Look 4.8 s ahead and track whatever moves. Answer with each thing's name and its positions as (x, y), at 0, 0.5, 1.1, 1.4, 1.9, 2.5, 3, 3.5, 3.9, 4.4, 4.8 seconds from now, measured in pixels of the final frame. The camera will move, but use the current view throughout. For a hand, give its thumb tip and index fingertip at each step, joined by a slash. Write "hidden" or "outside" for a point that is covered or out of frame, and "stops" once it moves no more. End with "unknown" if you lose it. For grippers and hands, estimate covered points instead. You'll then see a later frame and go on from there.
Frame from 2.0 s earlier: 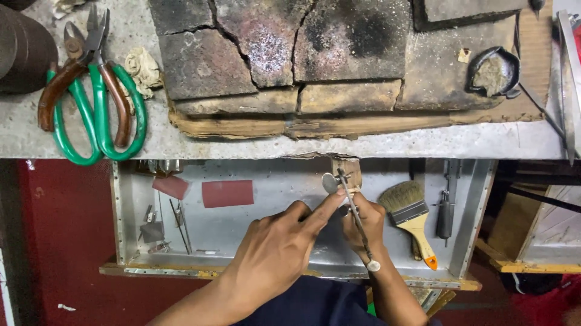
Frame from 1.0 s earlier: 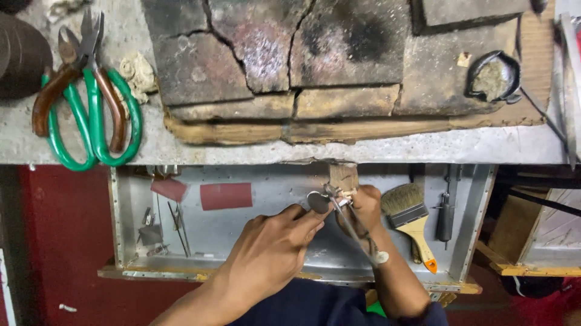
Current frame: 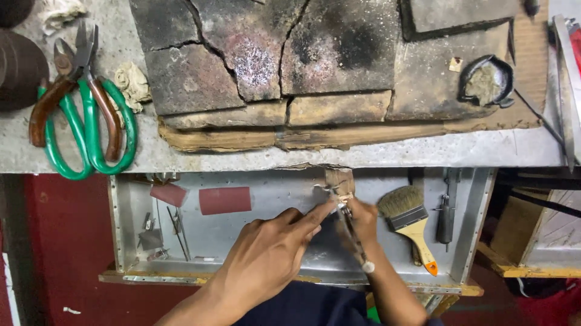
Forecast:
right hand: (342, 204)/(344, 211) (347, 216)/(349, 218) (349, 206)/(344, 209) (345, 212)/(342, 215) (347, 211)/(346, 216) (355, 193)/(350, 202) (349, 203)/(349, 212) (347, 206)/(350, 216) (346, 204)/(348, 209) (346, 203)/(345, 209) (342, 204)/(336, 207)

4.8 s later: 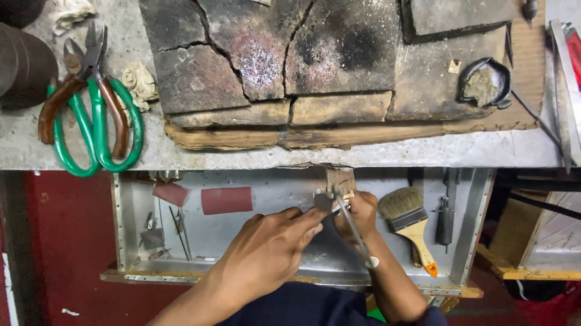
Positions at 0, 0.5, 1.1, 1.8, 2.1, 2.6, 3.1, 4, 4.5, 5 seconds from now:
jeweler's saw: (351, 226) (352, 229) (349, 228) (343, 228) (351, 224) (353, 219) (361, 214) (359, 216) (374, 200) (382, 226)
small gold metal piece: (348, 196) (347, 192) (346, 196) (345, 195) (348, 195) (345, 199) (341, 203) stops
left hand: (308, 234)/(330, 208) (311, 229)/(330, 208) (313, 230)/(332, 203) (315, 226)/(335, 199) (315, 229)/(329, 207) (296, 240)/(327, 208) (301, 244)/(324, 206) (305, 237)/(323, 202) (307, 238)/(322, 211) (302, 238)/(322, 204)
right hand: (342, 205)/(336, 208) (341, 204)/(342, 216) (343, 213)/(343, 221) (338, 200)/(340, 209) (342, 208)/(346, 215) (340, 201)/(344, 214) (337, 198)/(327, 190) (351, 196)/(352, 207) (357, 188)/(346, 197) (350, 220)/(349, 225)

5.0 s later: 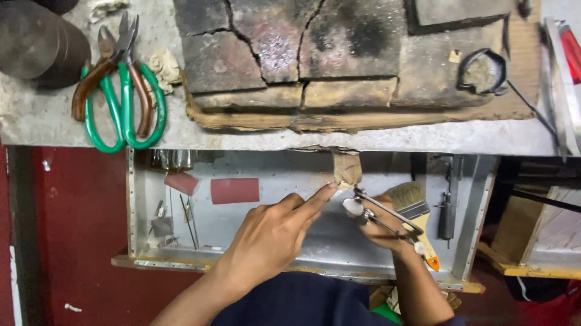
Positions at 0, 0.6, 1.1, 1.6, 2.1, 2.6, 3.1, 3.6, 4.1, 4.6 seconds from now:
jeweler's saw: (386, 217) (395, 244) (385, 254) (454, 262) (476, 257) (468, 251) (463, 243) (379, 227) (365, 205) (368, 232)
paintbrush with orange-tipped handle: (414, 216) (414, 217) (360, 232) (409, 226) (407, 220) stops
small gold metal piece: (345, 187) (331, 195) (340, 207) (352, 221) (351, 219) (353, 207) (353, 199) (351, 186) (344, 189) hidden
red-handled pliers: hidden (321, 200) (326, 207) (331, 215) (336, 224) (337, 209) (338, 203) hidden hidden hidden
left hand: (310, 218)/(330, 186) (303, 220)/(321, 193) (317, 227)/(332, 202) (311, 245)/(340, 213) (301, 244)/(334, 212) (304, 230)/(335, 197) (310, 229)/(337, 191) (312, 223)/(338, 185) (308, 224)/(332, 185) (307, 223)/(329, 184)
right hand: (354, 211)/(353, 217) (407, 245)/(421, 245) (362, 257)/(368, 256) (416, 250)/(430, 262) (351, 228)/(359, 218) (352, 217)/(362, 208) (352, 211)/(362, 200) (345, 206)/(345, 217) (340, 199)/(337, 201) (356, 188)/(347, 182)

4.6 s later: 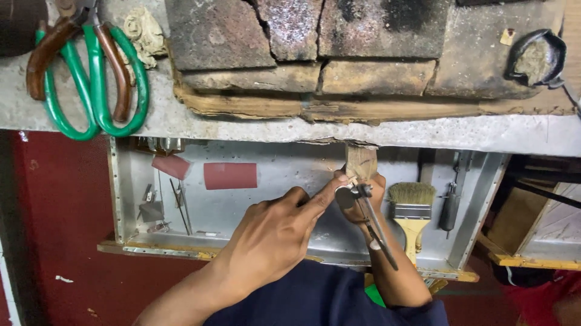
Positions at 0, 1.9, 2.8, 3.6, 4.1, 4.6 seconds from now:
jeweler's saw: (370, 222) (364, 212) (365, 212) (370, 207) (370, 209) (365, 215)
right hand: (360, 176)/(350, 169) (350, 202)/(351, 191) (347, 198)/(343, 191) (347, 193)/(342, 192) (347, 192)/(340, 193) (345, 199)/(342, 200)

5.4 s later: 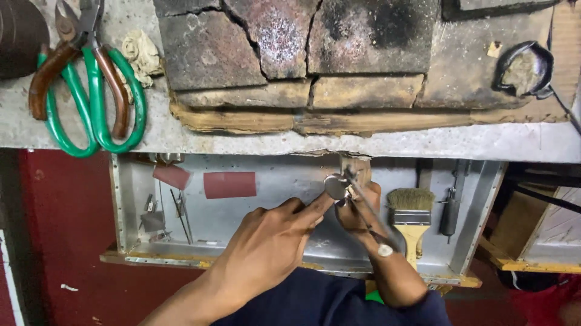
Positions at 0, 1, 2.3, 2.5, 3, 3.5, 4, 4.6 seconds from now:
jeweler's saw: (363, 210) (364, 215) (362, 213) (367, 209) (366, 198) (358, 207) (357, 208) (362, 215)
left hand: (302, 232)/(330, 193) (307, 224)/(332, 188) (315, 225)/(336, 191) (317, 226)/(335, 193) (313, 227)/(337, 187) (312, 224)/(335, 191) (311, 225)/(334, 194) (316, 223)/(334, 196)
right hand: (341, 190)/(339, 198) (343, 205)/(339, 205) (339, 199)/(337, 206) (341, 198)/(343, 208) (340, 192)/(332, 182) (342, 192)/(348, 207) (339, 194)/(341, 206) (346, 200)/(344, 206)

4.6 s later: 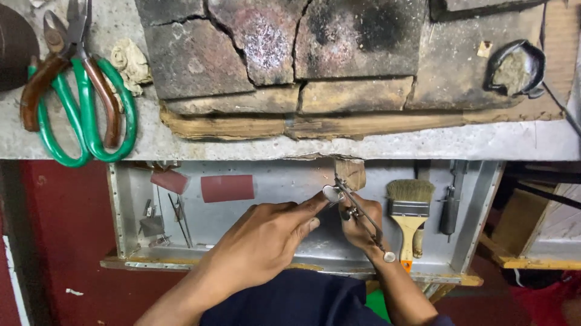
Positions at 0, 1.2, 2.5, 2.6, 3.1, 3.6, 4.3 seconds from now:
jeweler's saw: (361, 216) (492, 279) (489, 309) (488, 309) (482, 311) (480, 323) outside
small gold metal piece: hidden (360, 219) (345, 248) (347, 250) (353, 258) (352, 255) (348, 266)
red-handled pliers: hidden hidden (316, 229) (319, 231) (323, 240) stops
left hand: (312, 226)/(330, 198) (305, 250)/(325, 213) (338, 251)/(329, 211) (340, 253)/(330, 213) (345, 264)/(338, 222) (344, 263)/(336, 217) (340, 272)/(338, 208)
right hand: (345, 201)/(343, 207) (366, 221)/(366, 212) (344, 258)/(351, 236) (345, 258)/(351, 236) (350, 264)/(352, 243) (348, 270)/(358, 243) (350, 268)/(353, 253)

